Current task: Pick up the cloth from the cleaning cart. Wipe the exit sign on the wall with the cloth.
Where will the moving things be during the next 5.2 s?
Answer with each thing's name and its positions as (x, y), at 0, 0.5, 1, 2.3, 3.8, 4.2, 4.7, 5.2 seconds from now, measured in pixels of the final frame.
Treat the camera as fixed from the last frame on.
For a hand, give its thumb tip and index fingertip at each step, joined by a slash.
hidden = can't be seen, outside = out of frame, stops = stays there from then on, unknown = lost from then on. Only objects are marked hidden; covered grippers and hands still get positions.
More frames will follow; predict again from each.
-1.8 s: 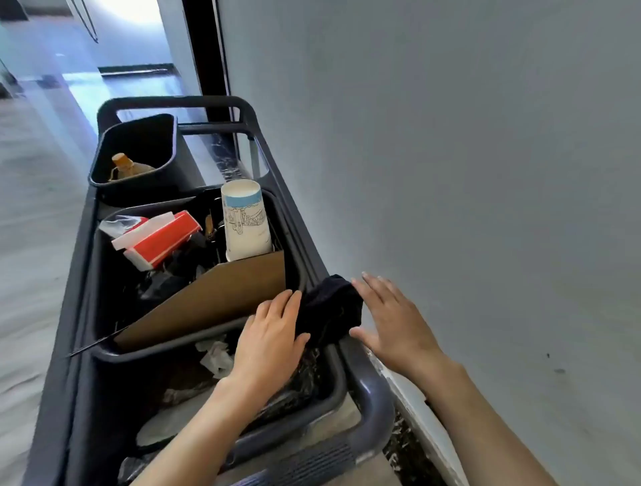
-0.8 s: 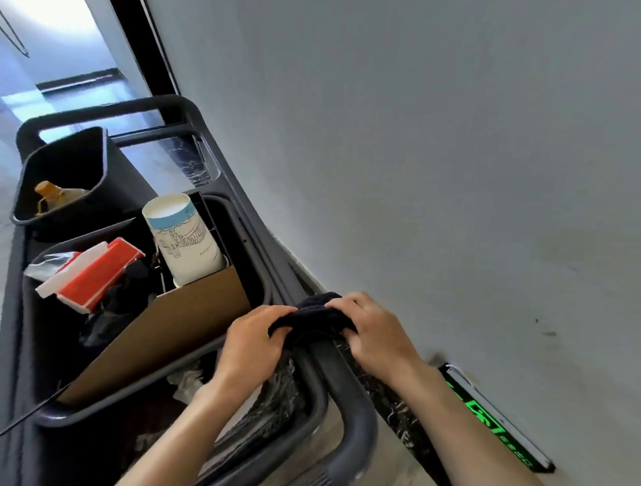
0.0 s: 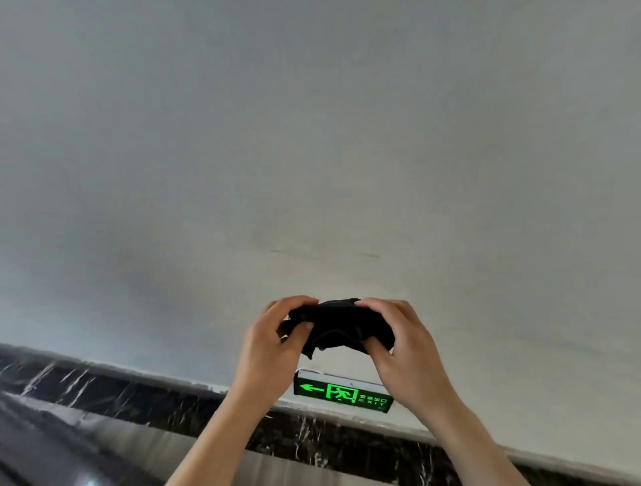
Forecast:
black cloth: (337, 324) (348, 363) (341, 400) (349, 406) (323, 383) (353, 389) (365, 392) (369, 393)
left hand: (303, 324)/(323, 306) (327, 365)/(335, 356) (332, 400)/(334, 398) (342, 338)/(356, 332) stops
right hand: (363, 334)/(353, 304) (361, 370)/(358, 356) (346, 400)/(344, 390) (345, 409)/(356, 394) (333, 393)/(327, 379) (358, 406)/(355, 385) (370, 407)/(369, 387) (376, 412)/(373, 393)

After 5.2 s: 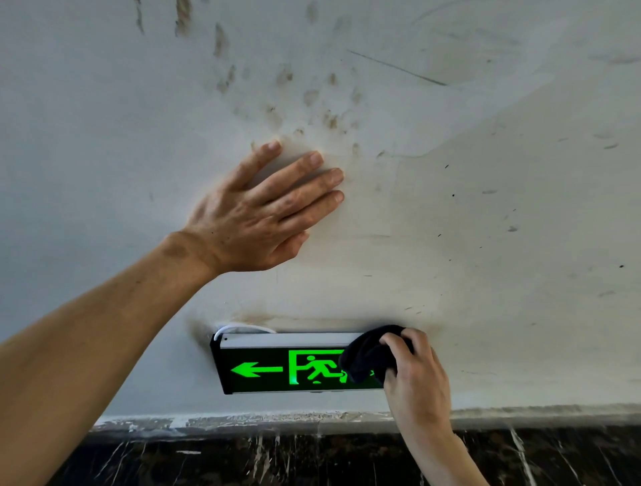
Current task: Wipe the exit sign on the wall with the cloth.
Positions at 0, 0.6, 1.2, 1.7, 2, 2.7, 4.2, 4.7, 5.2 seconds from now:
black cloth: (374, 353) (445, 389) (426, 363) (417, 381) (410, 387) (397, 418) (284, 414) (263, 424) (238, 437)
right hand: (394, 386)/(384, 348) (454, 393)/(462, 366) (413, 350)/(430, 330) (404, 379)/(419, 354) (399, 385)/(415, 361) (399, 409)/(402, 407) (288, 413)/(283, 398) unknown

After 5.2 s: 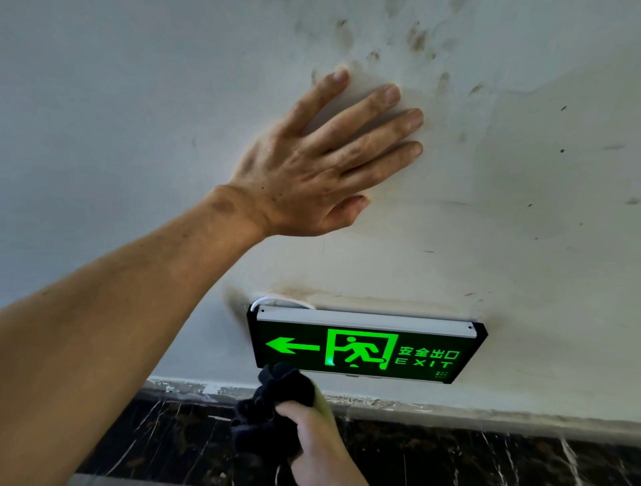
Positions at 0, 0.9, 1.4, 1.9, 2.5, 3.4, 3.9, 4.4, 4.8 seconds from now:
black cloth: (270, 413) (455, 365) (357, 349) (264, 341) (261, 365) (405, 392) (437, 385) (468, 380) (471, 368)
left hand: (364, 174)/(412, 116) (360, 174)/(408, 118) (360, 174)/(407, 119) (363, 174)/(409, 118) (361, 175)/(409, 119) (359, 174)/(408, 118) (360, 177)/(409, 121) (360, 180)/(414, 120) (412, 215)/(436, 151)
right hand: (273, 412)/(280, 386) (437, 356)/(470, 343) (336, 351)/(355, 336) (255, 352)/(262, 323) (261, 382)/(264, 353) (402, 386)/(417, 371) (439, 373)/(440, 361) (472, 363)/(480, 341) (477, 357)/(458, 321)

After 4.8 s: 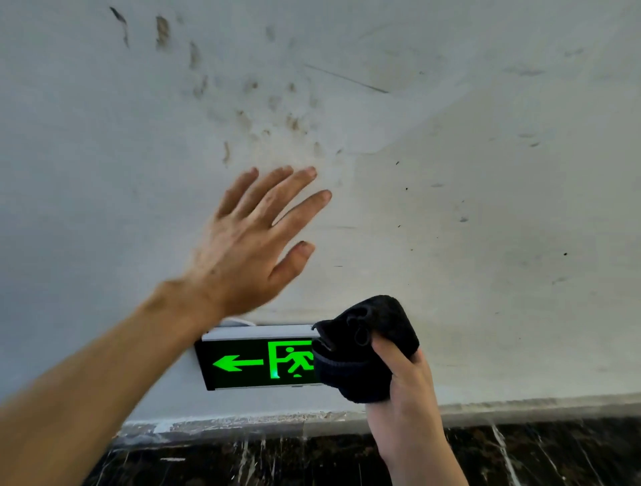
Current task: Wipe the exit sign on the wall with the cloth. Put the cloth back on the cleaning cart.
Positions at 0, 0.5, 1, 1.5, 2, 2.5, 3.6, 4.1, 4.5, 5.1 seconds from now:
black cloth: (364, 348) (300, 342) (260, 337) (166, 323) (186, 334) (185, 350) (254, 426) (269, 378) (282, 360) (319, 296)
left hand: (307, 237)/(320, 192) (272, 309)/(312, 314) (249, 332)/(259, 315) (172, 325)/(137, 317) (196, 357)/(182, 321) (196, 370)/(184, 338) (251, 441)/(253, 423) (267, 367)/(269, 348) (280, 340)/(285, 323) (298, 310)/(309, 288)
right hand: (361, 336)/(359, 315) (290, 344)/(302, 308) (282, 262)/(297, 209) (279, 214)/(280, 165) (276, 216)/(278, 165) (277, 213)/(280, 164) (277, 213)/(279, 164) (281, 224)/(284, 170) (303, 332)/(300, 284) (352, 288)/(354, 245)

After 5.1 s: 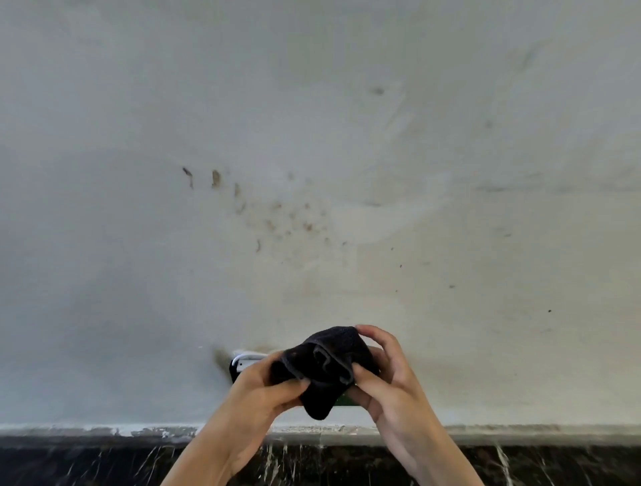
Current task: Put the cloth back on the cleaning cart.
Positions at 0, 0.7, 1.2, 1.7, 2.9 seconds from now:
black cloth: (324, 368) outside hidden hidden hidden
left hand: (308, 379)/(317, 357) outside unknown
right hand: (347, 364)/(350, 329) outside unknown

